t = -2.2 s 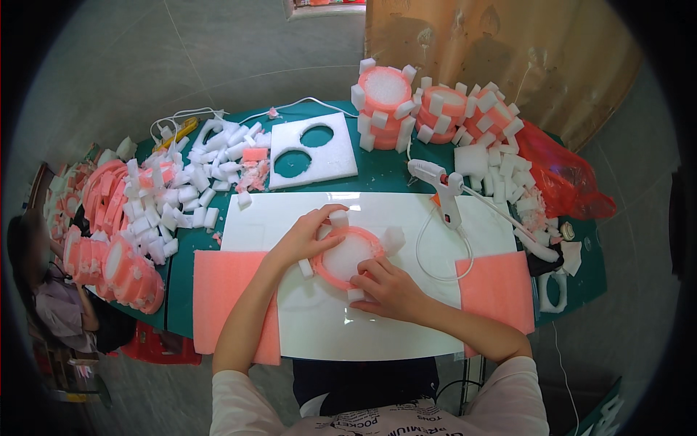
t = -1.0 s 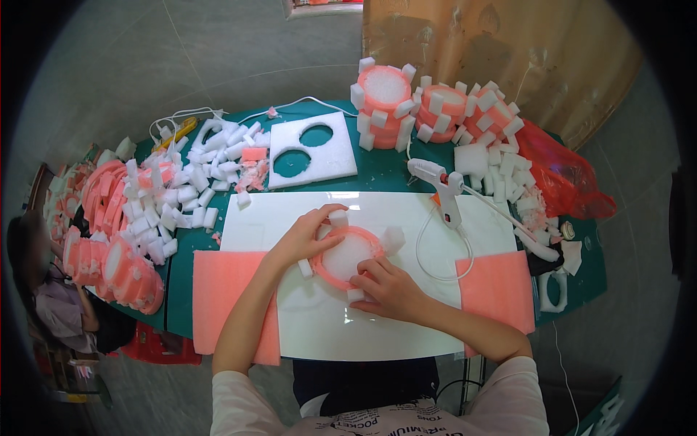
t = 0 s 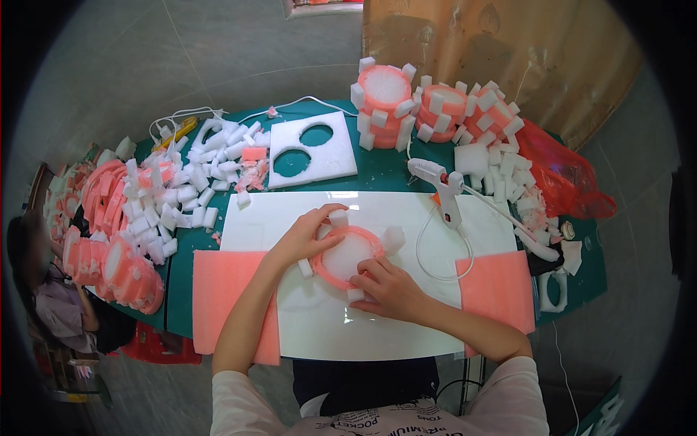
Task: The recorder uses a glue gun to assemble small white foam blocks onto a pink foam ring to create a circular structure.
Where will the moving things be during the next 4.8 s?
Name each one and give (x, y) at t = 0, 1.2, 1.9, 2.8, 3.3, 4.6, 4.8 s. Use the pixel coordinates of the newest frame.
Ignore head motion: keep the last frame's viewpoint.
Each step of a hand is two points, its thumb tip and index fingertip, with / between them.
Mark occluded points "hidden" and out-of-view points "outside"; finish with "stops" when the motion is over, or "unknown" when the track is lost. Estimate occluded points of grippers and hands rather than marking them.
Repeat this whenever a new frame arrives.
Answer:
left hand: (341, 240)/(345, 209) (340, 240)/(345, 209) (339, 239)/(342, 211) (337, 241)/(340, 212) (338, 239)/(342, 210) (330, 230)/(326, 216) (331, 237)/(324, 231)

